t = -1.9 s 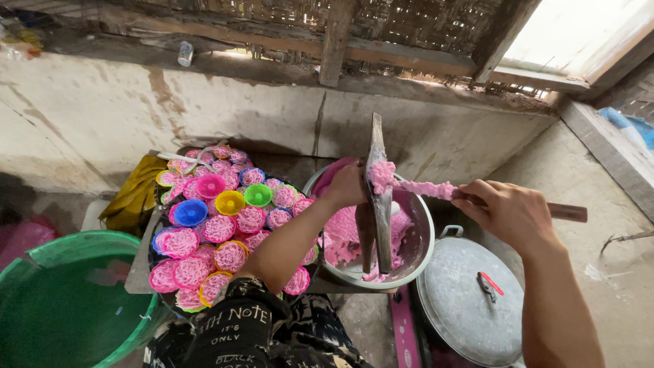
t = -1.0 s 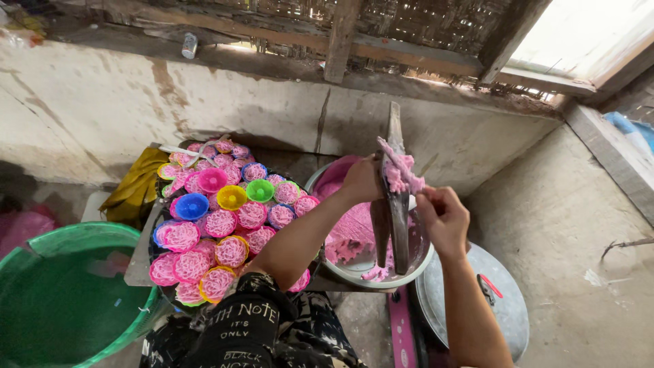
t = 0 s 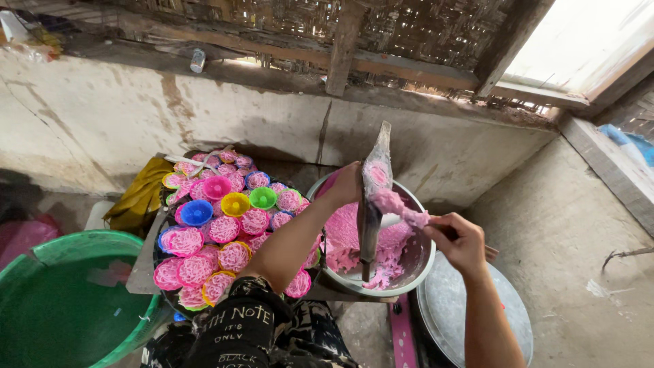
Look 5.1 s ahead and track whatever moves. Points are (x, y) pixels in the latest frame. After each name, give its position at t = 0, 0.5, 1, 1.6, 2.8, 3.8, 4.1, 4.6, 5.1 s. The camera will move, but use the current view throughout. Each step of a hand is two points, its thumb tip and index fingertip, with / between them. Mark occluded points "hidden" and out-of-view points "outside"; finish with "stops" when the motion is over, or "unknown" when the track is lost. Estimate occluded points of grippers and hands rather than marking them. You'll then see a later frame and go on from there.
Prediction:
wooden-handled dough spatula: (431, 223) (464, 227) (411, 270) stops
wooden press handle with metal barrel: (376, 179) (364, 167) (325, 140) (257, 165) (191, 179) (201, 196) (250, 219) (251, 222) (251, 171)
wooden press handle with white plunger: (365, 225) (371, 223) (379, 233) (345, 233) (296, 229) (311, 223) (330, 198) (286, 208) (274, 156)
left hand: (387, 183)/(386, 172) (380, 173)/(381, 158) (344, 168)/(352, 155) (283, 171)/(306, 163) (214, 178)/(232, 175) (236, 193)/(241, 179) (259, 227)/(250, 200) (246, 240)/(248, 219) (245, 196)/(244, 156)
right hand: (429, 221)/(436, 216) (457, 234)/(459, 231) (420, 238)/(356, 227) (364, 230)/(325, 225) (315, 217)/(277, 214) (334, 219)/(299, 214) (336, 213)/(322, 190) (276, 274)/(305, 191) (308, 211)/(281, 184)

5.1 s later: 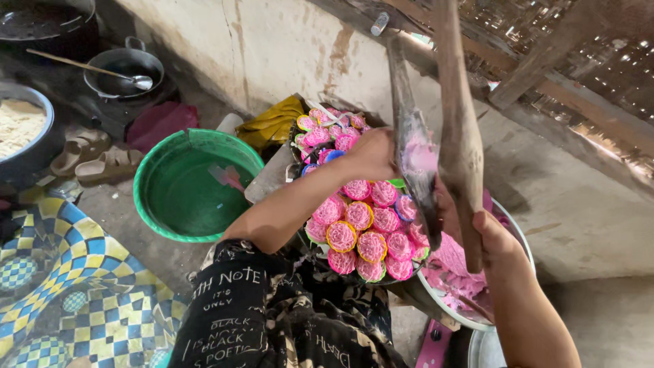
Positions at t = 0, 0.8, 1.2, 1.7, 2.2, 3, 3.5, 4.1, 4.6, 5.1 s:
wooden press handle with metal barrel: (415, 153) (411, 144) (401, 149) (404, 151) (399, 150) (431, 157) (417, 153) (420, 160) (464, 147) (457, 157)
wooden press handle with white plunger: (461, 153) (445, 132) (427, 138) (426, 142) (419, 143) (453, 148) (434, 143) (435, 152) (481, 131) hidden
left hand: (399, 173)/(414, 138) (378, 41)/(413, 45) (361, 46)/(390, 53) (361, 53)/(387, 62) (360, 52)/(382, 64) (384, 57)/(420, 57) (376, 56)/(405, 62) (377, 65)/(405, 75) (451, 153)/(468, 124) (445, 200)/(447, 189)
right hand: (482, 218)/(441, 178) (470, 156)/(432, 178) (454, 169)/(427, 178) (452, 180)/(439, 185) (439, 177)/(432, 175) (485, 176)/(467, 197) (465, 173)/(460, 196) (460, 184)/(456, 200) (483, 181)/(463, 183) (256, 258)/(236, 251)

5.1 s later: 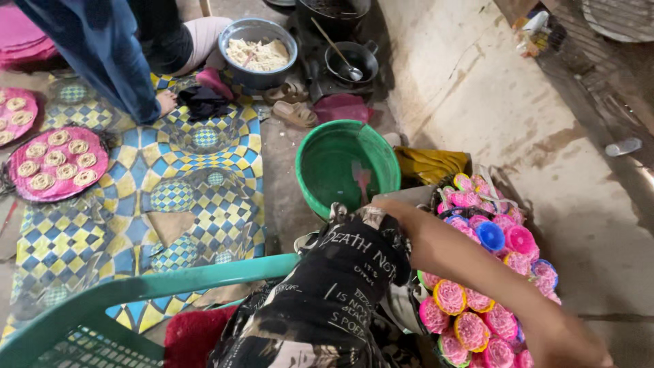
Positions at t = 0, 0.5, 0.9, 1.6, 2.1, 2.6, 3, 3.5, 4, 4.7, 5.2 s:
wooden press handle with metal barrel: (641, 343) (622, 345) (606, 347) (486, 142) (525, 162) (525, 172) (539, 178) (554, 191) (554, 304) outside outside
wooden press handle with white plunger: hidden hidden hidden (594, 243) (563, 251) (544, 254) (547, 260) (551, 277) outside hidden hidden
left hand: outside/(589, 365) (526, 360)/(550, 348) outside/(629, 344) (528, 157)/(536, 153) (533, 174)/(538, 172) (532, 179)/(537, 178) (540, 185)/(543, 185) (553, 197)/(556, 200) (559, 360)/(569, 347) outside outside
right hand: (361, 253)/(348, 235) (331, 254)/(323, 234) (350, 271)/(342, 246) outside outside outside outside outside outside (422, 354)/(408, 304) (414, 349)/(399, 294)

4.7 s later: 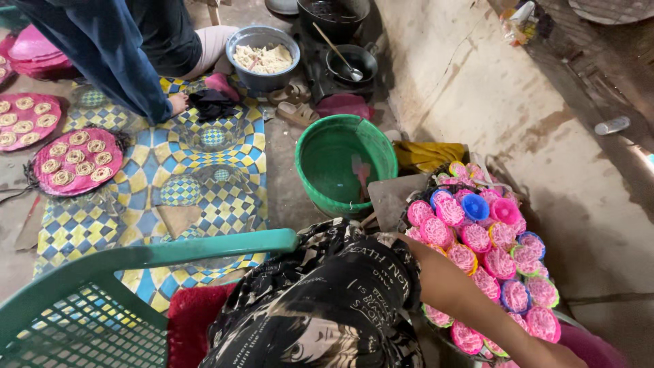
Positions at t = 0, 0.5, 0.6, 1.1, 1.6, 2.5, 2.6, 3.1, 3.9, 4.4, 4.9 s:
wooden press handle with metal barrel: (573, 319) outside outside outside outside outside outside outside outside outside outside
right hand: (384, 280)/(376, 245) (381, 283)/(371, 241) (392, 289)/(382, 245) outside outside outside outside outside outside outside outside

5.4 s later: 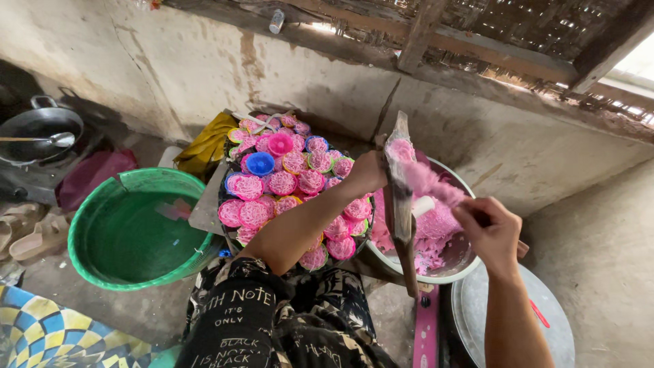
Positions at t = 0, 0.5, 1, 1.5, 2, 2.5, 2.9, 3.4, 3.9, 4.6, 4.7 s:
wooden press handle with metal barrel: (399, 169) (355, 139) (246, 106) (239, 119) (265, 126) (233, 124) (266, 126) (260, 131) (255, 138) (256, 118) (260, 112)
wooden press handle with white plunger: (399, 223) (374, 203) (318, 181) (299, 93) (260, 94) (258, 98) (281, 108) (273, 115) (267, 122) (271, 103) (273, 97)
left hand: (401, 171)/(402, 162) (369, 146)/(372, 140) (290, 132)/(294, 107) (238, 139)/(240, 118) (253, 138)/(247, 128) (149, 32)/(180, 7) (169, 46)/(203, 29) (165, 51)/(195, 42) (164, 60)/(196, 55) (165, 34)/(200, 30) (171, 24)/(209, 20)
right hand: (457, 202)/(466, 196) (466, 223)/(470, 218) (384, 183)/(311, 207) (284, 143)/(308, 67) (266, 148)/(274, 81) (303, 117)/(281, 147) (321, 124)/(318, 144) (315, 136)/(320, 161) (307, 146)/(315, 162) (312, 127)/(311, 149) (313, 120)/(313, 145)

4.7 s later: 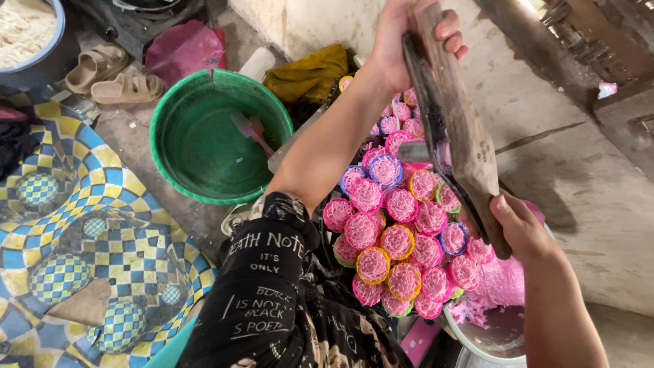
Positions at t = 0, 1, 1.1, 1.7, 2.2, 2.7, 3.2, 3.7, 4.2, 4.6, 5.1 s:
wooden press handle with metal barrel: (439, 151) (445, 142) (448, 141) (460, 154) (525, 176) (548, 261) outside (379, 239) (63, 206) (50, 213) (64, 215)
wooden press handle with white plunger: (470, 145) (463, 135) (465, 135) (476, 150) (545, 186) (586, 270) outside (616, 321) (211, 150) (200, 152) (216, 160)
small pink plastic mold cup: (415, 153) (415, 153) (415, 153) (415, 153) (423, 159) (423, 184) (423, 184) (423, 184) (410, 156) (400, 152) (398, 153)
left hand: outside (412, 1)/(453, 21) (414, 1)/(456, 21) (461, 103)/(441, 118) (436, 147)/(418, 119) (523, 258)/(526, 246) outside (397, 252)/(426, 220) (97, 197)/(79, 179) (87, 198)/(72, 186) (104, 203)/(82, 181)
right hand: (499, 199)/(471, 212) (484, 175)/(475, 180) (487, 176)/(478, 180) (492, 181)/(472, 187) (542, 228)/(506, 230) (578, 315)/(563, 303) outside outside (406, 171)/(417, 127) (401, 174)/(407, 128) (400, 180)/(399, 133)

